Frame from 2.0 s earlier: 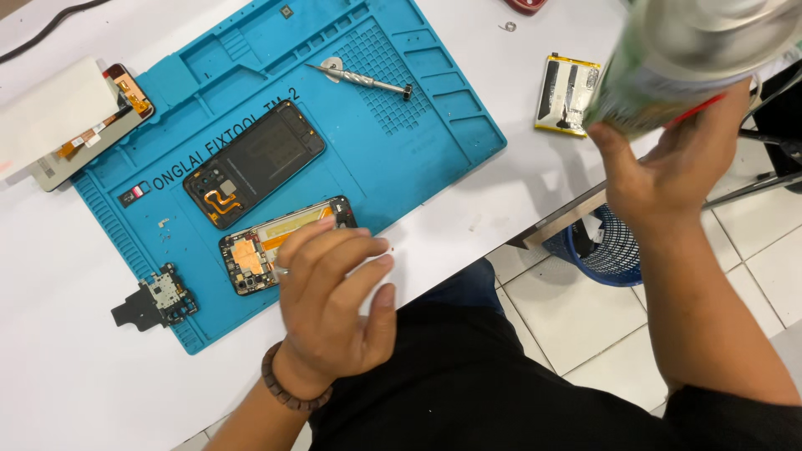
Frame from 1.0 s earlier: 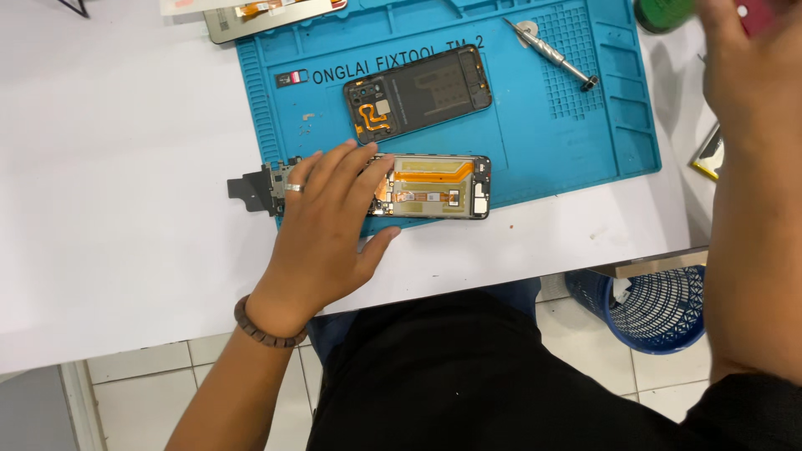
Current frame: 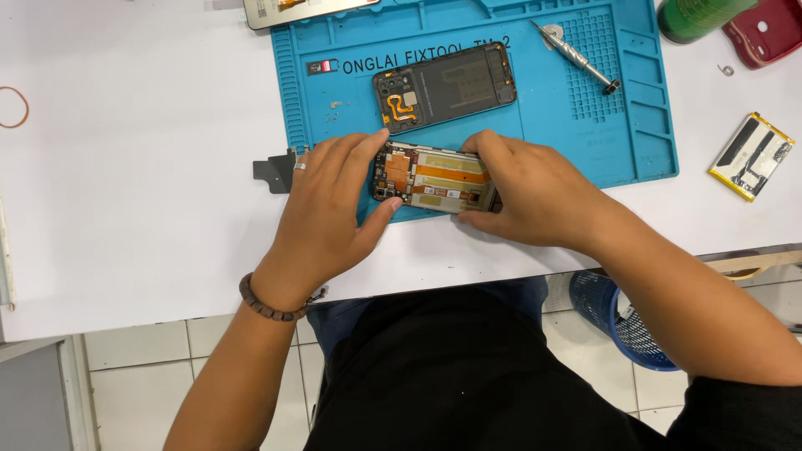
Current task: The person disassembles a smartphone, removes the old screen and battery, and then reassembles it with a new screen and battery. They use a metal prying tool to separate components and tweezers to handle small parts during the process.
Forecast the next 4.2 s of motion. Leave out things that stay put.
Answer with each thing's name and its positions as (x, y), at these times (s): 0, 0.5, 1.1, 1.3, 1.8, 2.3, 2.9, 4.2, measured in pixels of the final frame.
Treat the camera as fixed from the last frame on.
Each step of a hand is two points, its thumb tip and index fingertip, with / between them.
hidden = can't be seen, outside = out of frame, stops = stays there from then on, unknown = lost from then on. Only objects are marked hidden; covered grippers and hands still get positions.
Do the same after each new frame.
phone mid-frame chassis: (436, 178) (399, 12) (449, 114) (461, 128) (453, 124) (458, 137) (451, 129) (451, 129)
left hand: (396, 199)/(385, 135) (383, 47)/outside (422, 106)/(447, 66) (436, 125)/(459, 79) (448, 134)/(448, 78) (452, 138)/(457, 85) (446, 133)/(445, 77) (448, 136)/(443, 80)
right hand: (463, 222)/(472, 159) (445, 81)/(436, 40) (471, 92)/(513, 57) (471, 90)/(506, 66) (461, 94)/(496, 50) (472, 82)/(504, 43) (470, 92)/(492, 77) (462, 98)/(466, 94)

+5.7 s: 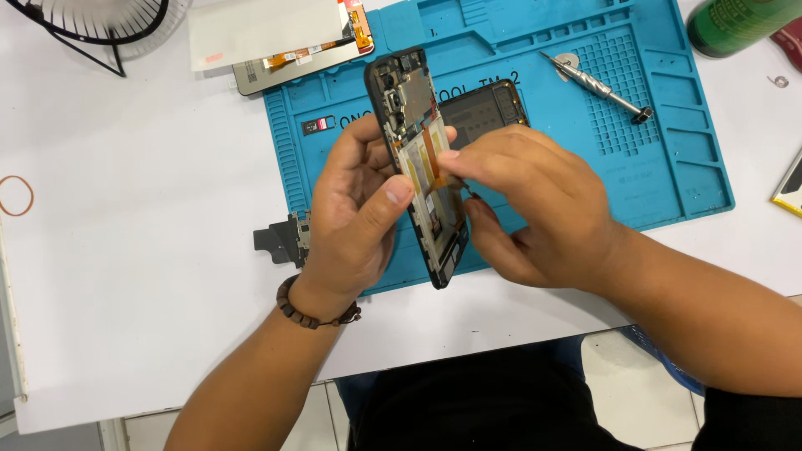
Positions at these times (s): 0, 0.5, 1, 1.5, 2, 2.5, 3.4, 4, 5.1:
phone mid-frame chassis: (420, 165) (426, 168) (416, 160) (408, 156) (401, 153) (396, 151) (367, 143) (365, 130) (471, 64)
left hand: (404, 185)/(413, 122) (417, 186)/(418, 120) (405, 179)/(404, 112) (398, 177)/(397, 109) (390, 176)/(386, 104) (386, 174)/(376, 101) (351, 171)/(357, 96) (374, 173)/(333, 95) (297, 148)/(318, 94)
right hand: (471, 194)/(447, 169) (452, 193)/(453, 198) (459, 191)/(456, 204) (459, 193)/(460, 202) (471, 189)/(463, 206) (471, 195)/(466, 211) (458, 213)/(457, 189) (433, 242)/(425, 186) (530, 145)/(502, 49)

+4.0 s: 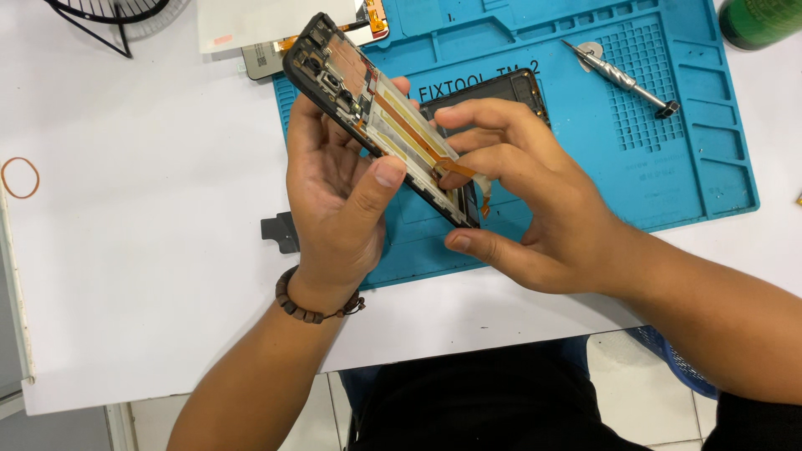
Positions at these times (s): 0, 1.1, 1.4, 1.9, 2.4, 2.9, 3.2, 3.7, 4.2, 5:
phone mid-frame chassis: (382, 119) (497, 50) (514, 31) (448, 64) (433, 112) (427, 91) (470, 130) (455, 156) (470, 185) (488, 183)
phone screen with orange flex cable: hidden (335, 117) (268, 94) (191, 161) (158, 239) (162, 231) stops
metal tweezers: hidden hidden hidden outside outside outside outside outside (666, 7) (652, 264)
left hand: (392, 164)/(348, 81) (312, 136)/(334, 80) (211, 103)/(294, 43) (63, 145)/(138, 118) (76, 227)/(123, 233) (180, 236)/(168, 179) (458, 147)/(428, 71) (445, 157)/(429, 105) (467, 188)/(452, 122) (502, 194)/(457, 117)
right hand: (450, 238)/(443, 180) (559, 139)/(530, 36) (598, 90)/(549, 12) (572, 95)/(505, 63) (542, 120)/(482, 102) (549, 118)/(487, 91) (585, 156)/(526, 123) outside outside (637, 261)/(620, 256)

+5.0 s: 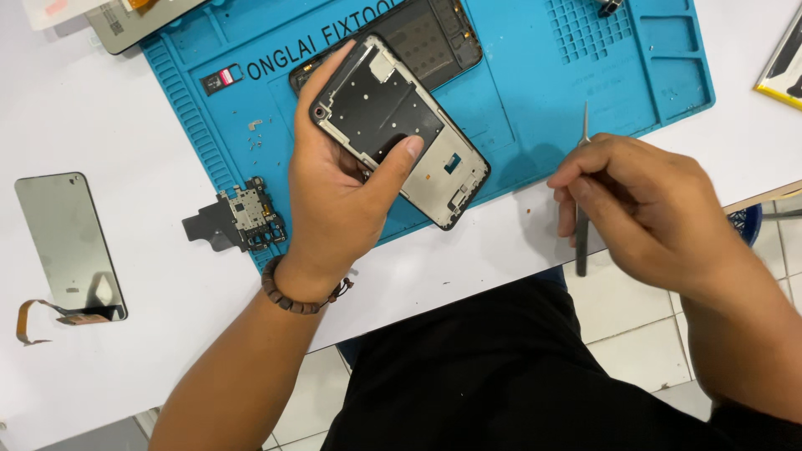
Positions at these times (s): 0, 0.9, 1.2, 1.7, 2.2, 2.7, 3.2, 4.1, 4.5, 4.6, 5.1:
phone mid-frame chassis: (400, 130) (402, 132) (403, 134) (400, 135) (402, 134) (400, 138) (397, 141) (393, 145) (409, 187) (407, 196) (416, 222)
metal tweezers: (583, 194) (523, 181) (523, 179) (513, 175) (502, 165) (477, 152) (441, 125) (396, 83) (447, 103) (453, 106) (483, 133)
left hand: (417, 140)/(347, 54) (413, 139)/(342, 61) (413, 140)/(343, 63) (412, 142)/(337, 60) (412, 143)/(337, 59) (414, 146)/(342, 60) (414, 152)/(347, 63) (407, 158)/(346, 64) (419, 191)/(384, 81) (418, 199)/(395, 85) (422, 221)/(421, 110)
right hand: (579, 185)/(561, 183) (536, 195)/(527, 174) (537, 195)/(527, 176) (528, 189)/(521, 171) (526, 181)/(512, 162) (503, 165)/(494, 145) (479, 139)/(465, 116) (459, 99)/(433, 75) (517, 90)/(476, 86) (533, 88)/(483, 87) (584, 98)/(480, 108)

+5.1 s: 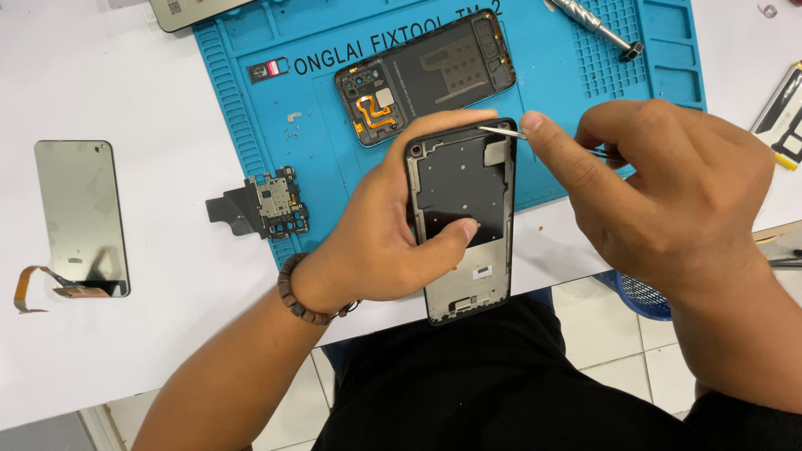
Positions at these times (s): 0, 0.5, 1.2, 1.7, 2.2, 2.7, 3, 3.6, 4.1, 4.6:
phone mid-frame chassis: (462, 220) (467, 222) (464, 216) (459, 218) (526, 191) (468, 216) (427, 159) (437, 155) stops
metal tweezers: (551, 142) (609, 152) hidden hidden hidden (580, 148) (569, 169) (502, 195) stops
left hand: (467, 220)/(481, 118) (474, 230)/(491, 119) (474, 223)/(470, 115) (473, 225)/(451, 116) (368, 156)/(475, 96) (490, 202)/(488, 126) (451, 145)/(348, 44) (443, 136)/(402, 74) stops
right hand: (623, 126)/(529, 124) (629, 140)/(610, 142) (571, 215)/(586, 220) (531, 276)/(537, 237) (616, 189)/(600, 169) (542, 172)/(566, 91) (582, 186)/(576, 153) (553, 224)/(522, 186) (540, 218)/(523, 193) (540, 222)/(521, 193)

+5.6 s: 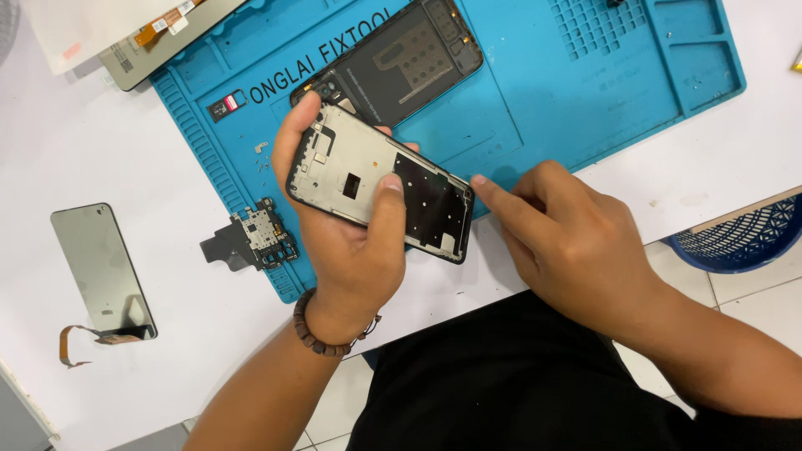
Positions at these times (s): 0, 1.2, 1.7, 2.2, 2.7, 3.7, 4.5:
phone mid-frame chassis: (381, 182) (376, 186) (377, 187) (371, 194) (379, 217) (409, 269) (401, 289)
metal tweezers: (465, 182) (425, 162) (388, 137) (352, 118) (367, 117) (426, 174) (531, 115)
left hand: (387, 179)/(317, 108) (385, 185)/(307, 112) (386, 187)/(304, 113) (386, 189)/(308, 113) (389, 214)/(324, 115) (421, 253)/(412, 141) (418, 285)/(411, 156)
right hand: (509, 203)/(480, 178) (469, 184)/(438, 158) (438, 171)/(408, 139) (413, 160)/(376, 121) (448, 128)/(387, 115) (454, 142)/(377, 162) (568, 100)/(523, 82)

